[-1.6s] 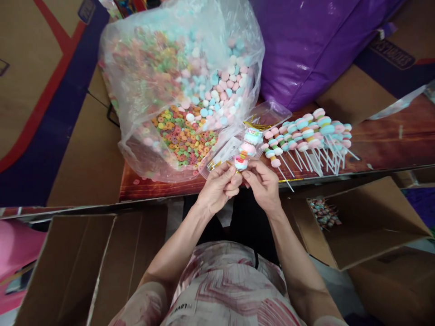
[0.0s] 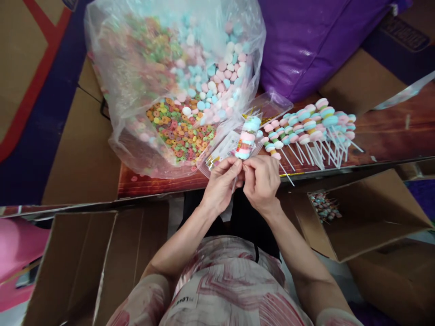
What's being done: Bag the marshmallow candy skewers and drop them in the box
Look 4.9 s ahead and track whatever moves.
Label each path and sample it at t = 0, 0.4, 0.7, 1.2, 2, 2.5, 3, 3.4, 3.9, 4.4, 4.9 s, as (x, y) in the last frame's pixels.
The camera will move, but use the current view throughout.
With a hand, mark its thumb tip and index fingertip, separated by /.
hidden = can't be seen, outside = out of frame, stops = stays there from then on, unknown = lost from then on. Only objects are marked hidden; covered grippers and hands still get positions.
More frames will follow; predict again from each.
bagged marshmallow skewer: (247, 139) (241, 152) (239, 151) (366, 211) hidden hidden hidden hidden hidden hidden hidden
pastel marshmallow skewer: hidden hidden hidden hidden hidden hidden hidden (289, 130) (290, 147) (261, 168) (248, 164)
clear printed candy bag: hidden hidden hidden (233, 154) (214, 138) (226, 164) (232, 163) (233, 156) (224, 151) (227, 150) (234, 154)
gold twist tie: (242, 161) (240, 163) (249, 169) hidden hidden hidden hidden hidden hidden hidden hidden
left hand: (246, 159)/(240, 166) (233, 152)/(233, 169) (254, 168)/(253, 180) (228, 158)/(228, 152) (227, 140)/(227, 142) (234, 152)/(228, 161) (234, 154)/(229, 161) (228, 141)/(222, 152) (217, 136)/(217, 147) (221, 134)/(219, 145) (231, 144)/(229, 148)
right hand: (245, 166)/(238, 167) (249, 163)/(242, 167) (256, 181)/(250, 176) (345, 200)/(331, 198) (232, 167)/(237, 161) (242, 164)/(241, 178) (252, 163)/(253, 178) (280, 154)/(276, 156) (299, 170)/(294, 171) (284, 185)/(276, 184) (267, 182)/(262, 183)

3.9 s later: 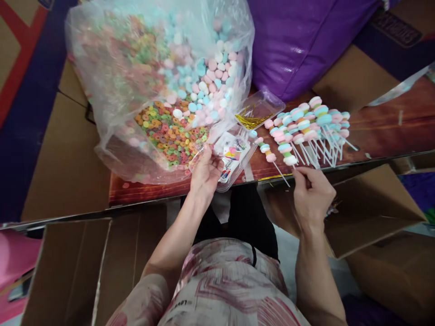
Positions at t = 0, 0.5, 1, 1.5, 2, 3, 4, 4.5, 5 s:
pastel marshmallow skewer: (284, 148) (255, 171) (241, 168) (225, 161) (221, 160) (219, 153) (217, 140) (218, 142) (219, 150)
clear printed candy bag: (217, 154) (220, 153) (226, 158) (223, 160) (220, 158) (220, 153) (219, 141) (219, 143) (221, 151)
left hand: (209, 138)/(210, 150) (212, 137)/(211, 148) (222, 148)/(221, 151) (226, 150)/(227, 154) (223, 148)/(225, 154) (227, 149)/(228, 156) (227, 159)/(222, 154) (222, 159)/(222, 162) (227, 174)/(224, 181)
right hand: (294, 170)/(288, 171) (278, 187)/(271, 186) (262, 185)/(256, 185) (245, 179)/(241, 183) (238, 176)/(234, 183) (233, 177)/(229, 181) (232, 179)/(229, 188) (230, 181)/(228, 189) (233, 177)/(232, 186)

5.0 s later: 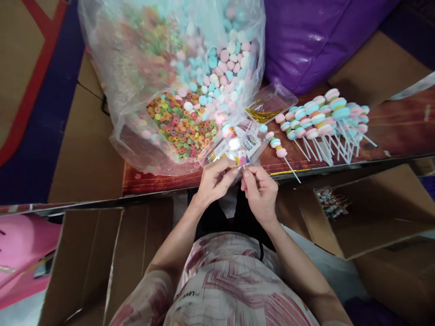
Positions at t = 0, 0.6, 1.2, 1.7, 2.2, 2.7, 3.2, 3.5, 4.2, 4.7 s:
pastel marshmallow skewer: (232, 141) (220, 134) (219, 126) (222, 126) (230, 129) (248, 132) (253, 136) (259, 138) (259, 135) (267, 159)
clear printed candy bag: (233, 143) (221, 136) (219, 128) (222, 128) (230, 130) (248, 133) (253, 137) (258, 139) (259, 136) (267, 160)
gold twist tie: hidden hidden hidden (258, 105) (233, 140) (231, 148) (245, 161) (248, 157) (254, 156) (274, 171)
left hand: (239, 166)/(235, 174) (242, 151)/(245, 156) (224, 143)/(225, 147) (228, 143)/(221, 152) (231, 140)/(224, 146) (240, 149)/(234, 153) (251, 155)/(241, 162) (249, 156)/(247, 156) (257, 149)/(257, 157) (275, 167)/(269, 185)
right hand: (245, 170)/(243, 179) (240, 167)/(238, 171) (264, 114)/(259, 119) (268, 108)/(263, 106) (241, 142)/(241, 142) (237, 152)/(242, 158) (242, 161)/(251, 163) (244, 159)/(252, 163) (260, 162)/(253, 163) (282, 175)/(275, 176)

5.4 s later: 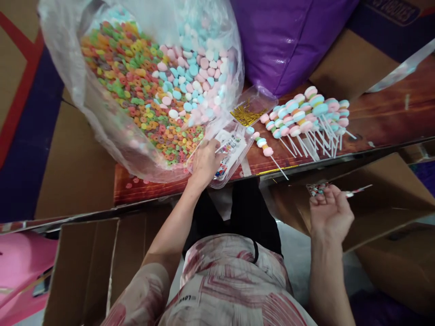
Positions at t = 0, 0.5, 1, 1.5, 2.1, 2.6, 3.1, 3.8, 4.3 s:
pastel marshmallow skewer: hidden hidden hidden hidden (300, 121) (261, 151) (254, 158) (249, 162) (245, 165)
clear printed candy bag: (224, 152) (210, 135) (213, 158) (227, 160) (223, 147) (220, 146) (218, 152) stops
left hand: (220, 155)/(221, 149) (212, 136)/(212, 142) (226, 150)/(219, 156) (229, 147)/(224, 156) (217, 138)/(216, 150) (217, 140)/(215, 149) (217, 140)/(215, 148) stops
right hand: (340, 189)/(331, 187) (235, 169)/(237, 164) (229, 150)/(235, 165) (251, 149)/(256, 170) (311, 135)/(305, 138) (283, 168)/(276, 170) (277, 171)/(271, 171) (268, 175)/(264, 177) (265, 175)/(261, 181)

